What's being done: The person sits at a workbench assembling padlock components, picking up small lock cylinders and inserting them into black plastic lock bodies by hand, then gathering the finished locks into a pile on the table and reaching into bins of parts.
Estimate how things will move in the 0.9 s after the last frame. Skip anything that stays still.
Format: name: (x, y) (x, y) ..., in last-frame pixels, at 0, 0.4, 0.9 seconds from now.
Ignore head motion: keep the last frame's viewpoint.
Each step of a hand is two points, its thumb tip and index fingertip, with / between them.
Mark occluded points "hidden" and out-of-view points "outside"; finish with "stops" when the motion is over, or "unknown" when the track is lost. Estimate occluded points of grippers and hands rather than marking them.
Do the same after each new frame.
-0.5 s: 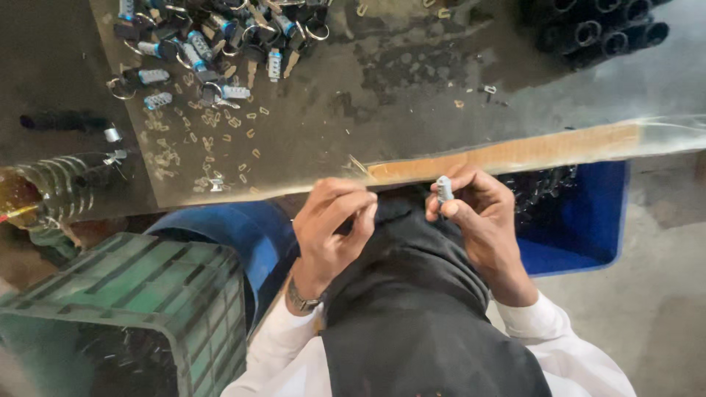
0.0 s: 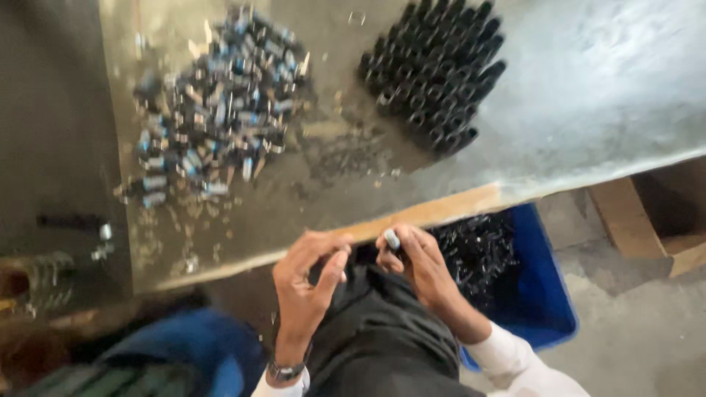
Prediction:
small silver lock cylinder with key: (392, 239) (418, 227) (379, 221)
left hand: (344, 253)/(347, 243) (387, 207)/(390, 200) (351, 221)/(352, 211)
right hand: (405, 227)/(381, 243) (420, 232)/(408, 231) (381, 228)/(381, 219)

